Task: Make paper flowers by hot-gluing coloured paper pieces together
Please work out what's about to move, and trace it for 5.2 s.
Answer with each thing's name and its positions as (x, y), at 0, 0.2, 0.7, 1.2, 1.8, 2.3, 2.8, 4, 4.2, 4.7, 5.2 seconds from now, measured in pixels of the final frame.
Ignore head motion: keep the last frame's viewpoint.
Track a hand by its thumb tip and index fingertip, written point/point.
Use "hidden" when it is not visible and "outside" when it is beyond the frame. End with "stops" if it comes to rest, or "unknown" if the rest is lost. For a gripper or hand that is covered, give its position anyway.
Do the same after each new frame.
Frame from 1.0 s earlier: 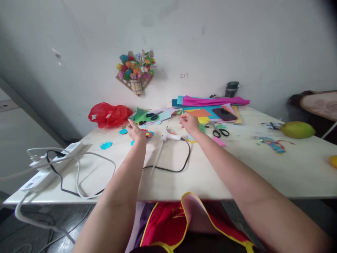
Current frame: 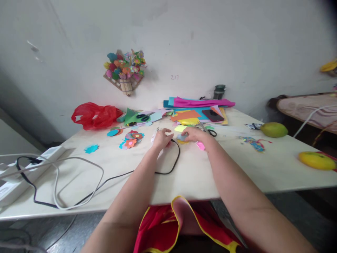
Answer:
light blue paper flower: (181, 137) (181, 137) (182, 137) (179, 125) (170, 128) (175, 126) (167, 124) (164, 124) (164, 124) (167, 125) (168, 126)
left hand: (173, 135)/(172, 133) (171, 137)/(170, 132) (170, 133)/(169, 135) (176, 131)/(173, 135) (170, 127)/(168, 131) (171, 126)/(170, 131) (166, 124)/(167, 127) (166, 124)/(165, 125) (166, 124)/(164, 125) (167, 124)/(166, 128) (169, 125)/(165, 129)
right hand: (185, 141)/(182, 136) (184, 140)/(182, 137) (186, 135)/(186, 137) (184, 123)/(183, 125) (175, 125)/(174, 127) (177, 123)/(179, 128) (171, 131)/(167, 129) unknown

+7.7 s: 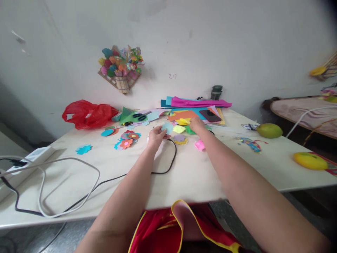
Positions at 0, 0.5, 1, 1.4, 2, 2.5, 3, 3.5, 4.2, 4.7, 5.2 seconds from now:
yellow paper piece: (184, 122) (187, 117) (176, 125) (171, 129) (168, 129) stops
left hand: (168, 129)/(166, 126) (166, 131)/(168, 127) (165, 124)/(165, 130) (165, 126)/(165, 129) (165, 126)/(165, 129) stops
right hand: (192, 125)/(190, 124) (195, 116)/(193, 116) (183, 120)/(183, 122) (175, 123)/(176, 125) (173, 124)/(176, 128) (173, 124)/(176, 127) (175, 125)/(174, 124) stops

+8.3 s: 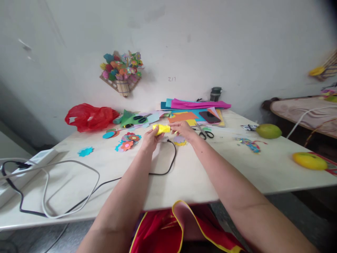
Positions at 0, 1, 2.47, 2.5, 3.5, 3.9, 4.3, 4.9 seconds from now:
right hand: (171, 129)/(167, 127) (168, 131)/(167, 129) (169, 133)/(168, 131) (169, 133)/(168, 131) (170, 133)/(170, 132) (169, 133)/(170, 133) (167, 136)/(171, 135) (173, 125)/(174, 127)

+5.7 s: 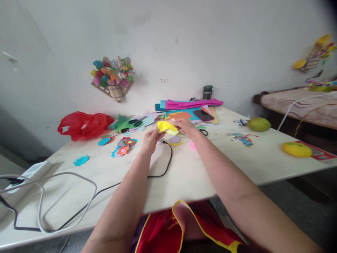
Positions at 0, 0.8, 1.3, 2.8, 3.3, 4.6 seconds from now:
yellow paper piece: (166, 126) (169, 133) stops
left hand: (159, 128)/(161, 129) (157, 129)/(154, 131) (157, 128)/(154, 131) (156, 129)/(155, 131) stops
right hand: (171, 123)/(177, 126) (175, 126)/(175, 127) (172, 126)/(172, 130) (171, 125)/(169, 128) (170, 129)/(169, 130) (170, 132)/(169, 131)

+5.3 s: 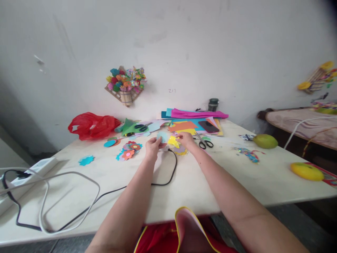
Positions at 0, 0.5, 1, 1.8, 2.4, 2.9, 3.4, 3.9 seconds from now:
light blue paper flower: (163, 137) (164, 137) (164, 136) (163, 136) (158, 135) (156, 135) (159, 137) (161, 140)
left hand: (163, 137)/(161, 140) (163, 137)/(161, 140) (164, 137)/(162, 138) (163, 136)/(160, 138) (158, 136)/(156, 138) (157, 137)/(153, 139) (159, 138)/(157, 140) (161, 140)/(158, 141)

